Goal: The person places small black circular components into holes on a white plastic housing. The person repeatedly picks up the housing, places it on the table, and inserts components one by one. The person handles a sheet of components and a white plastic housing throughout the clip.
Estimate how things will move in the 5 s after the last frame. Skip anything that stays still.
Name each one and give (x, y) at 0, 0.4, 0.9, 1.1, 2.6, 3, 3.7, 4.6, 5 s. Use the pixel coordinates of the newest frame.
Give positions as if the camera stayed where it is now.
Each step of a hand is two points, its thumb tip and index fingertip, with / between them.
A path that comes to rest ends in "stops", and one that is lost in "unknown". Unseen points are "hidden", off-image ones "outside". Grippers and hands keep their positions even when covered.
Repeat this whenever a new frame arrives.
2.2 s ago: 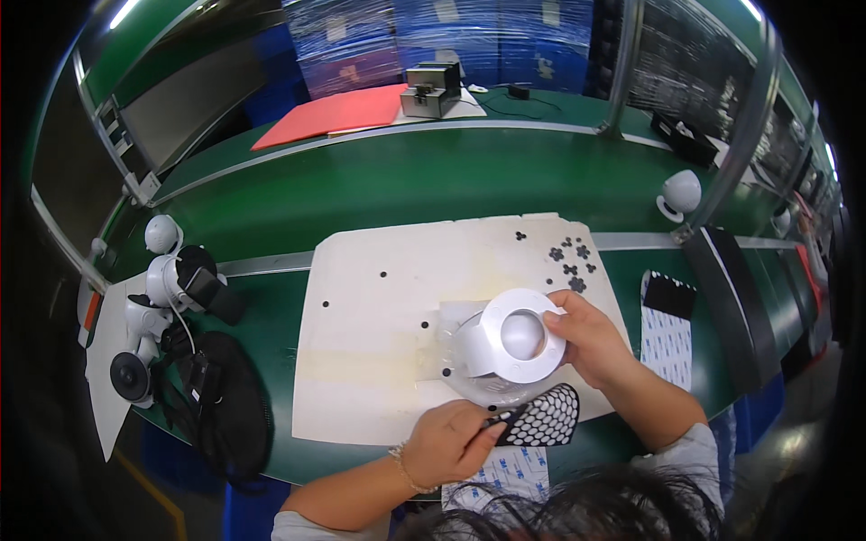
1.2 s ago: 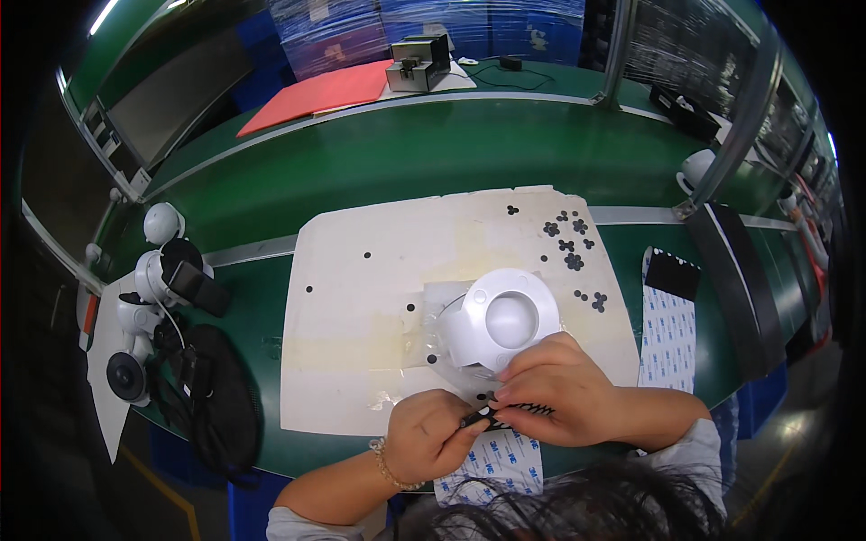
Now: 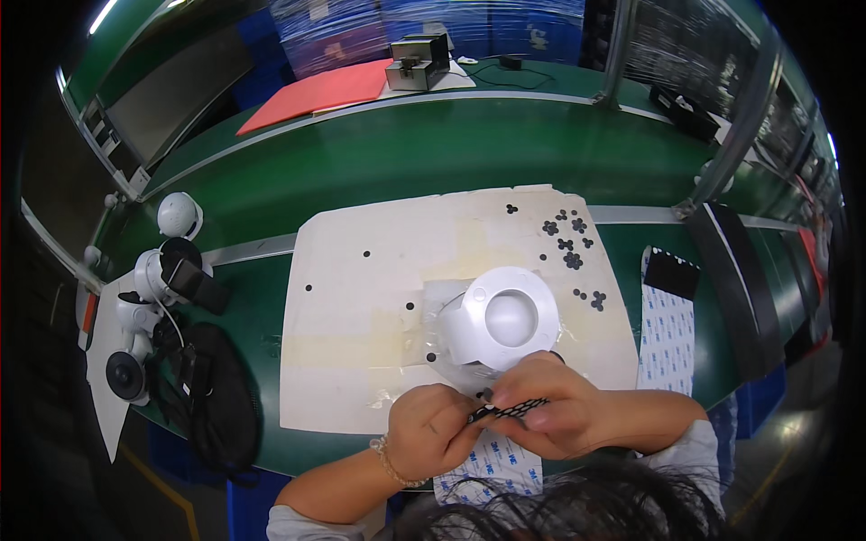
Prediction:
black sheet of adhesive dots: (509, 408) (500, 396) (529, 400) (530, 400) (521, 403) (522, 403) (520, 405) (509, 410) (536, 400)
left hand: (479, 419)/(474, 409) (480, 403)/(471, 392) (489, 426)/(482, 414) (489, 427)/(482, 415) (491, 425)/(483, 416) (493, 420)/(485, 408) (497, 416)/(479, 410) (499, 420)/(463, 424) (499, 419)/(463, 423)
right hand: (497, 439)/(485, 423) (527, 395)/(521, 373) (544, 297)/(541, 229) (543, 299)/(541, 231) (518, 329)/(493, 285) (527, 370)/(530, 366) (531, 387)/(533, 372) (536, 409)/(538, 402) unknown

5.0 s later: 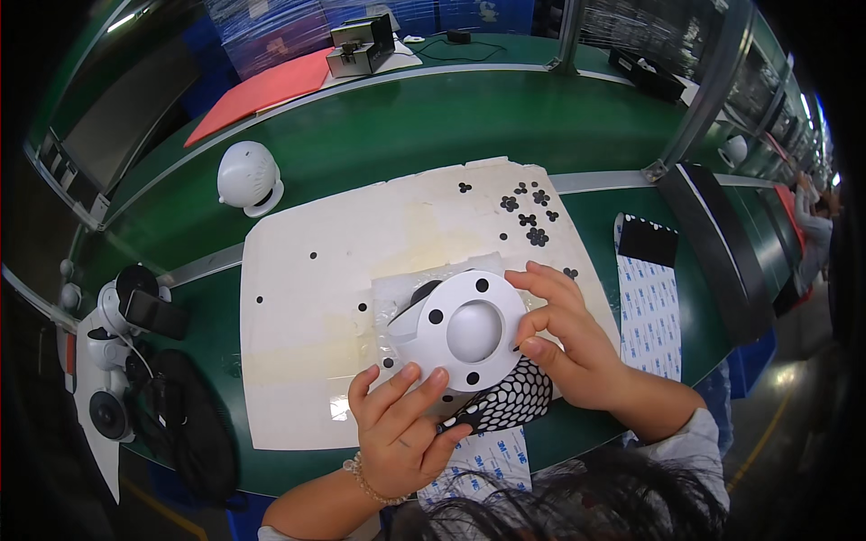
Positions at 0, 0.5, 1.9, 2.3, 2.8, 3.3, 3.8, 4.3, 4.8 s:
white plastic housing with ring base: (460, 329) (460, 329) (551, 116) stops
white plastic housing with ring base: (249, 177) (249, 177) (318, 147) (377, 178) (446, 327) stops
black sheet of adhesive dots: (505, 402) (505, 402) (504, 409) (508, 414) (497, 409) (451, 417) (451, 418) (483, 409) (482, 409)
left hand: (466, 426)/(428, 433) (465, 424)/(430, 432) (490, 456)/(480, 417) (471, 465)/(490, 430) (461, 426)/(447, 404) (444, 427)/(437, 409) (439, 427)/(438, 414) stops

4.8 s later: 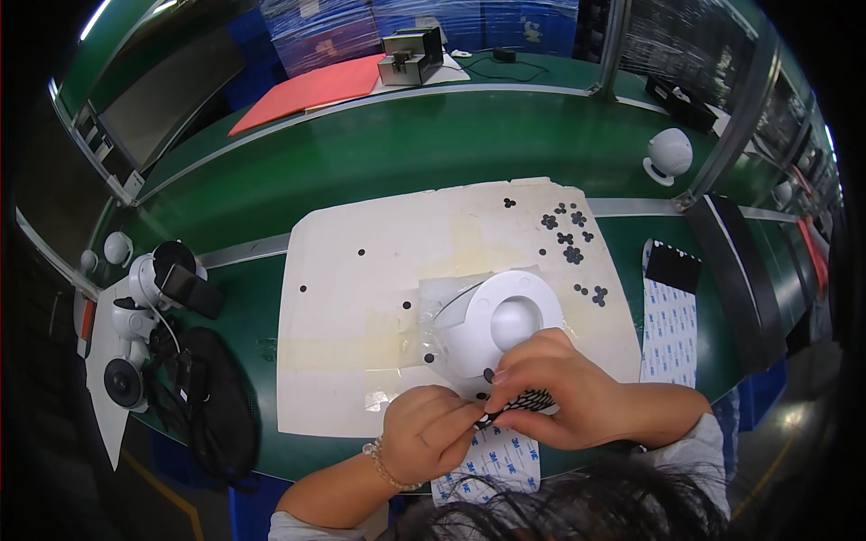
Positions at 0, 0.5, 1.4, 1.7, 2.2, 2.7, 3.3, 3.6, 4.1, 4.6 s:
left hand: (469, 421)/(482, 405) (470, 420)/(476, 403) (486, 415)/(478, 404) (486, 415)/(478, 404) (482, 412)/(475, 403) (488, 412)/(479, 404) (486, 414)/(476, 404) (488, 412)/(469, 409) stops
right hand: (506, 419)/(490, 386) (506, 426)/(498, 401) (548, 295)/(544, 217) (547, 299)/(546, 218) (550, 309)/(548, 264) (510, 323)/(494, 284) (530, 346)/(514, 323) (527, 377)/(533, 371) (524, 378)/(530, 373) (532, 397)/(531, 376)

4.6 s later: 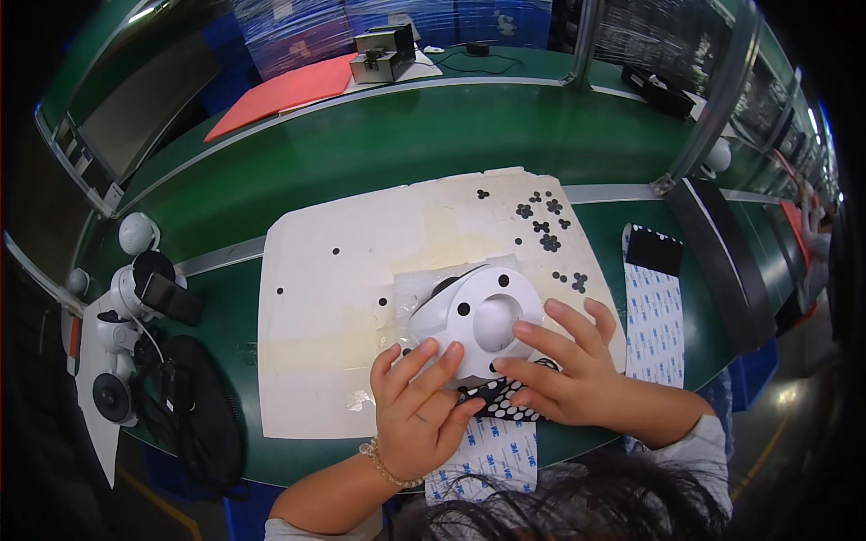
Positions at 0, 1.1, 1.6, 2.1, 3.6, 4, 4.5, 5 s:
white plastic housing with ring base: (476, 321) (500, 314) (502, 313) (498, 312) (623, 124) stops
black sheet of adhesive dots: (505, 399) (496, 405) (518, 395) (517, 394) (489, 380) (470, 356) (474, 344) (457, 371)
left hand: (476, 401)/(449, 407) (478, 413)/(452, 411) (475, 410)/(447, 417) (474, 409)/(450, 414) (460, 386)/(449, 375) (425, 356)/(421, 363) (437, 365)/(432, 351) (447, 382)/(435, 379)
right hand: (516, 388)/(512, 366) (510, 405)/(503, 384) (540, 350)/(541, 343) (536, 344)/(536, 338) (495, 201)/(490, 183) (486, 398)/(467, 313) (503, 355)/(476, 300) (477, 382)/(458, 349)

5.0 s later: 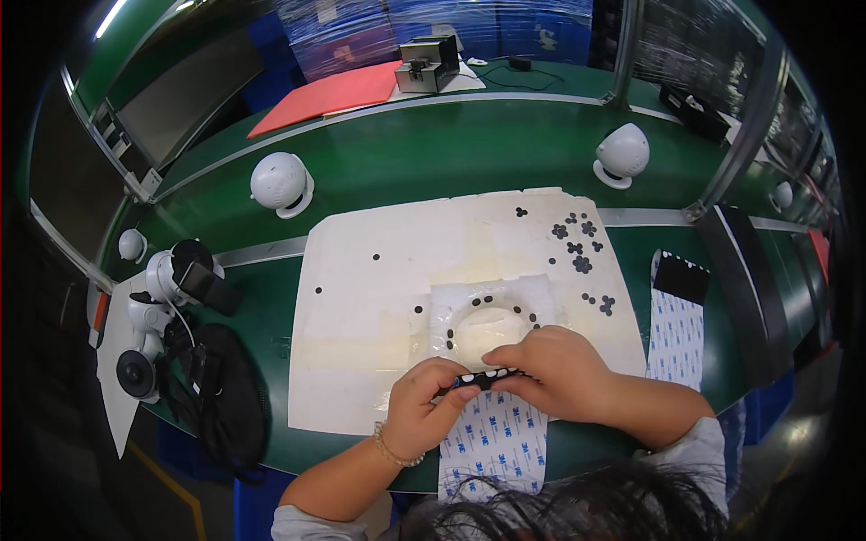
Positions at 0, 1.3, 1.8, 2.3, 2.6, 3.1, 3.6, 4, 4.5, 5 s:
white plastic housing with ring base: (281, 183) (281, 183) (281, 183) (371, 175) (481, 310) (502, 333) stops
black sheet of adhesive dots: (484, 380) (525, 382) (520, 385) (533, 392) (538, 411) (520, 410) (507, 401) (514, 402) (489, 410) (536, 404)
left hand: (474, 389)/(463, 386) (477, 383)/(479, 367) (503, 393)/(504, 377) (497, 395)/(498, 383) (493, 417)/(505, 399) (479, 420)/(494, 400) (481, 410)/(471, 403) (486, 414)/(471, 409) (486, 418)/(478, 409) (495, 421)/(485, 407)
right hand: (502, 392)/(488, 359) (516, 358)/(496, 336) (348, 230)/(356, 211) (414, 165)/(423, 155) (559, 242)/(549, 253) (521, 417)/(519, 399) (518, 428)/(517, 411) (511, 411)/(505, 387) (497, 421)/(487, 409) (553, 305)/(574, 232)

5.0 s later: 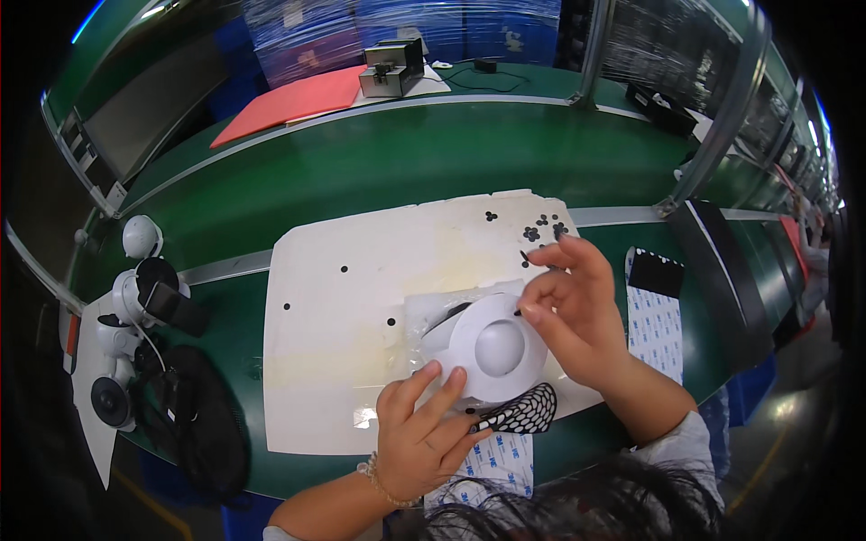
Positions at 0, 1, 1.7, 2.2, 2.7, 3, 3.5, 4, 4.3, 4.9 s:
black sheet of adhesive dots: (521, 413) (514, 417) (508, 419) (509, 425) (507, 427) (506, 421) (508, 429) (518, 423) stops
left hand: (481, 432)/(469, 420) (485, 437)/(478, 426) (486, 433)/(474, 424) (489, 435)/(465, 427) (491, 439)/(464, 430) (492, 448)/(460, 439) (490, 450)/(453, 441) (489, 448)/(452, 440) (489, 447)/(452, 440) (492, 441)/(453, 436)
right hand: (534, 313)/(554, 237) (505, 342)/(503, 281) (516, 372)/(508, 358) (512, 395)/(516, 391) (520, 423)/(519, 403) (506, 437)/(506, 432) (527, 419)/(528, 414) unknown

